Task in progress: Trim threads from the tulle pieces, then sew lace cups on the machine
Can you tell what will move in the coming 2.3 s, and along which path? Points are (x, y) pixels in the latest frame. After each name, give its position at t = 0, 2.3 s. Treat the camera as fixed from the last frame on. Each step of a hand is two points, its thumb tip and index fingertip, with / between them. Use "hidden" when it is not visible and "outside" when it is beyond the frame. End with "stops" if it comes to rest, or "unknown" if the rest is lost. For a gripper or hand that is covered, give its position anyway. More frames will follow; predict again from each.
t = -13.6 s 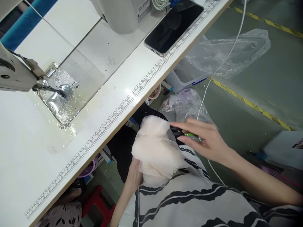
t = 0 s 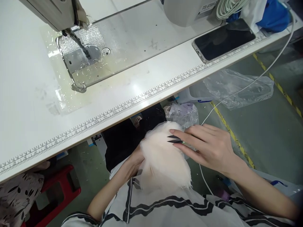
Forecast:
green and black thread snips: (180, 141) (190, 134)
right hand: (177, 142)/(174, 132) (178, 134)/(180, 137)

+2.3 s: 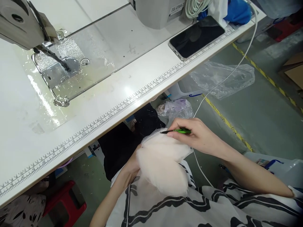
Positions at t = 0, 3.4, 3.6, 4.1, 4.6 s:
green and black thread snips: (179, 131) (187, 137) (184, 138) stops
right hand: (167, 133)/(170, 135) (179, 139)/(180, 139) (176, 140)/(176, 139) (174, 137)/(174, 138) (170, 145)/(170, 136)

